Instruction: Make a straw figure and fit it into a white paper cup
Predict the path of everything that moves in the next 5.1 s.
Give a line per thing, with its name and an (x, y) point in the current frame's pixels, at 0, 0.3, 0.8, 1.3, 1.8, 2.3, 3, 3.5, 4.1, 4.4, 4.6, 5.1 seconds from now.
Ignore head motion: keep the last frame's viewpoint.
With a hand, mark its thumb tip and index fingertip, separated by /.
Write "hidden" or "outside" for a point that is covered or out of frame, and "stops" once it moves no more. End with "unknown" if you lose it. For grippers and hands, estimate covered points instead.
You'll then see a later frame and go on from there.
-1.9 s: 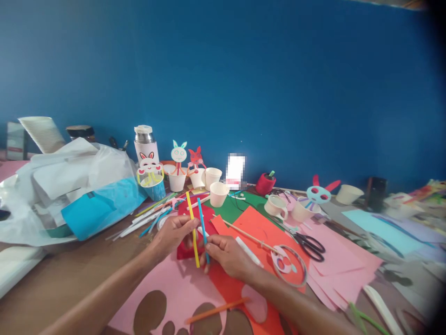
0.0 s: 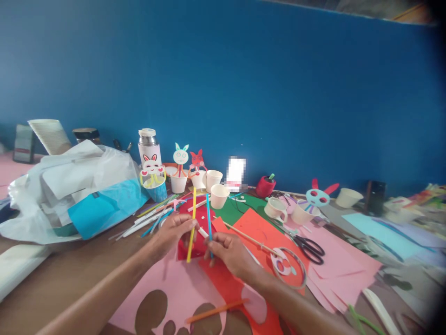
yellow straw: (192, 225) (187, 256) (200, 212) (198, 216) (196, 219) (197, 220) (197, 221) (202, 217) (202, 221) stops
blue straw: (210, 226) (214, 219) (211, 217) (202, 219) (201, 226) (200, 223) (200, 223) (205, 218) (205, 222) (206, 224) stops
left hand: (198, 223)/(197, 235) (196, 253)/(186, 264) (189, 213)/(194, 225) (209, 230)/(203, 241) (205, 230)/(200, 241) (206, 232)/(202, 241) (207, 232)/(201, 243) (208, 234)/(203, 245) (209, 237)/(203, 247) (210, 240)/(203, 250) (211, 241)/(202, 252) (211, 242)/(203, 254)
right hand: (208, 241)/(208, 252) (224, 227)/(215, 222) (212, 236)/(213, 245) (204, 243)/(200, 249) (206, 240)/(202, 256) (204, 254)/(200, 259) (201, 254)/(203, 262) (202, 250)/(204, 259) (206, 255)/(202, 262) (206, 256)/(201, 262) (205, 256)/(203, 263) (206, 257)/(208, 262)

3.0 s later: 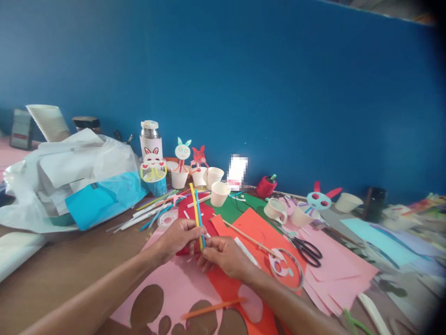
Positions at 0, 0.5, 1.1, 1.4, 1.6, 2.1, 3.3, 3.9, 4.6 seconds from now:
left hand: (207, 229)/(200, 240) (208, 231)/(202, 242) (209, 234)/(202, 244) (210, 238)/(202, 247) (211, 238)/(201, 249) (211, 240)/(202, 252) (210, 233)/(202, 245) (205, 228)/(202, 239) (210, 232)/(204, 242)
right hand: (201, 251)/(202, 259) (201, 247)/(203, 256) (205, 253)/(200, 259) (205, 253)/(200, 259) (204, 254)/(201, 260) (204, 254)/(206, 259) (207, 246)/(205, 259) (207, 247)/(204, 254) (209, 248)/(207, 251)

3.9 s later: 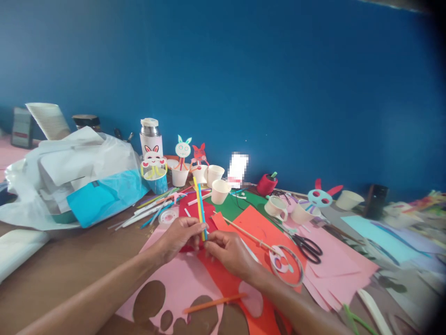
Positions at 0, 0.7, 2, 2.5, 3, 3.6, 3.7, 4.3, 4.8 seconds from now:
yellow straw: (199, 209) (203, 214) (191, 199) (187, 194) (188, 194) (189, 195) (186, 198) (185, 208) (188, 211)
blue straw: (203, 212) (205, 216) (194, 201) (191, 198) (192, 198) (192, 198) (189, 200) (187, 209) (190, 213)
orange straw: (215, 302) (215, 302) (215, 302) (215, 302) (215, 302) (218, 268) (218, 257) (215, 248) hidden
left hand: (205, 225)/(203, 236) (210, 229)/(204, 239) (200, 217)/(194, 228) (196, 213)/(192, 223) (197, 216)/(193, 224) (196, 215)/(191, 224) (194, 216)/(190, 224) (191, 224)/(182, 236) (193, 229)/(186, 240)
right hand: (208, 244)/(204, 251) (209, 244)/(207, 248) outside/(196, 309) (196, 291)/(202, 285) (212, 298)/(212, 291) (214, 263)/(213, 265) (214, 242)/(215, 246) (213, 244)/(212, 250) (189, 296)/(202, 294)

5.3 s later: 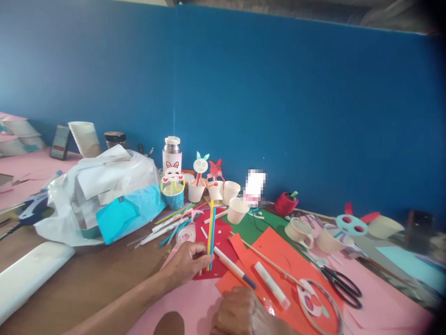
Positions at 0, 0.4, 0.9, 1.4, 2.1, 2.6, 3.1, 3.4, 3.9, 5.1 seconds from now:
yellow straw: (210, 234) (211, 234) (210, 235) (196, 220) (212, 238) (214, 240) (213, 240) (213, 240) (208, 232) (207, 230)
blue straw: (213, 238) (214, 238) (213, 238) (201, 223) (216, 242) (217, 244) (216, 243) (216, 244) (212, 236) (211, 235)
orange straw: hidden hidden hidden hidden hidden hidden hidden (196, 206) (225, 243) (238, 250)
left hand: (213, 256)/(206, 267) (213, 257)/(205, 269) (211, 257)/(205, 267) (205, 243)/(203, 254) (212, 264)/(205, 274) (211, 267)/(204, 275) (212, 266)/(206, 274) (211, 266)/(206, 275) (214, 256)/(209, 266) (214, 251)/(211, 262)
right hand: (210, 329)/(220, 326) (210, 330)/(220, 329) (219, 305)/(224, 307) (214, 256)/(215, 258) (192, 221)/(189, 215) (193, 211)/(193, 212) (187, 211)/(189, 211) (199, 207)/(197, 207) (233, 252)/(230, 257) (243, 252)/(243, 250)

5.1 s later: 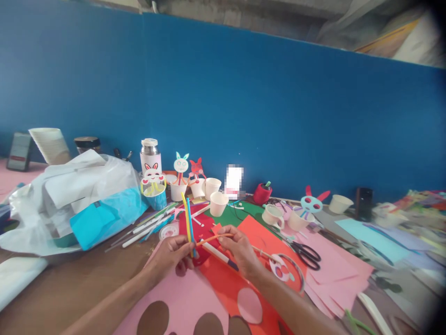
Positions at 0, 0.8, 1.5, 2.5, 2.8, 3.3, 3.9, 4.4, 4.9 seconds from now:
yellow straw: (187, 224) (199, 232) (200, 232) (185, 221) (188, 222) stops
blue straw: (192, 228) (202, 238) (203, 238) (189, 224) stops
orange straw: (215, 237) (209, 250) (205, 248) (196, 232) stops
left hand: (194, 242)/(193, 253) (203, 254)/(198, 266) (202, 257)/(198, 266) (197, 242)/(199, 247) (201, 244)/(198, 255) stops
right hand: (219, 238)/(220, 236) (212, 245)/(211, 245) (208, 245)/(204, 243) (200, 255)/(197, 263) (201, 255)/(208, 269) (198, 252)/(199, 268) (198, 251)/(200, 269) (203, 241)/(198, 267) (199, 255)/(200, 269)

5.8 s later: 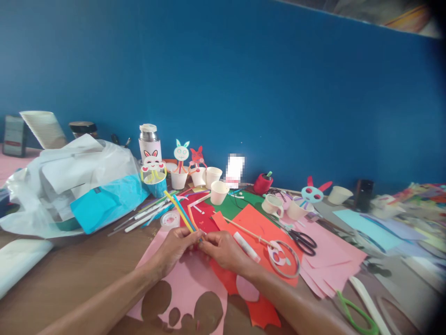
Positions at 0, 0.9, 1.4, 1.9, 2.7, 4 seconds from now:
yellow straw: (181, 215) (179, 216) (180, 217) (173, 212) (172, 213) (185, 198)
blue straw: (185, 216) (184, 217) (184, 217) (178, 213) (178, 214) (190, 199)
orange straw: (192, 222) (192, 224) (193, 224) (187, 218) (185, 217) (199, 206)
white marker with dark cap: hidden hidden hidden (218, 245) (218, 245) (211, 230)
left hand: (202, 230)/(196, 245) (202, 231)/(194, 246) (201, 231)/(194, 246) (196, 226)/(193, 237) (193, 224)/(190, 237) (210, 215)/(209, 222)
right hand: (199, 242)/(199, 255) (201, 242)/(203, 256) (200, 242)/(200, 255) (211, 224)/(210, 233) (236, 205)/(233, 208) (214, 225)/(214, 226)

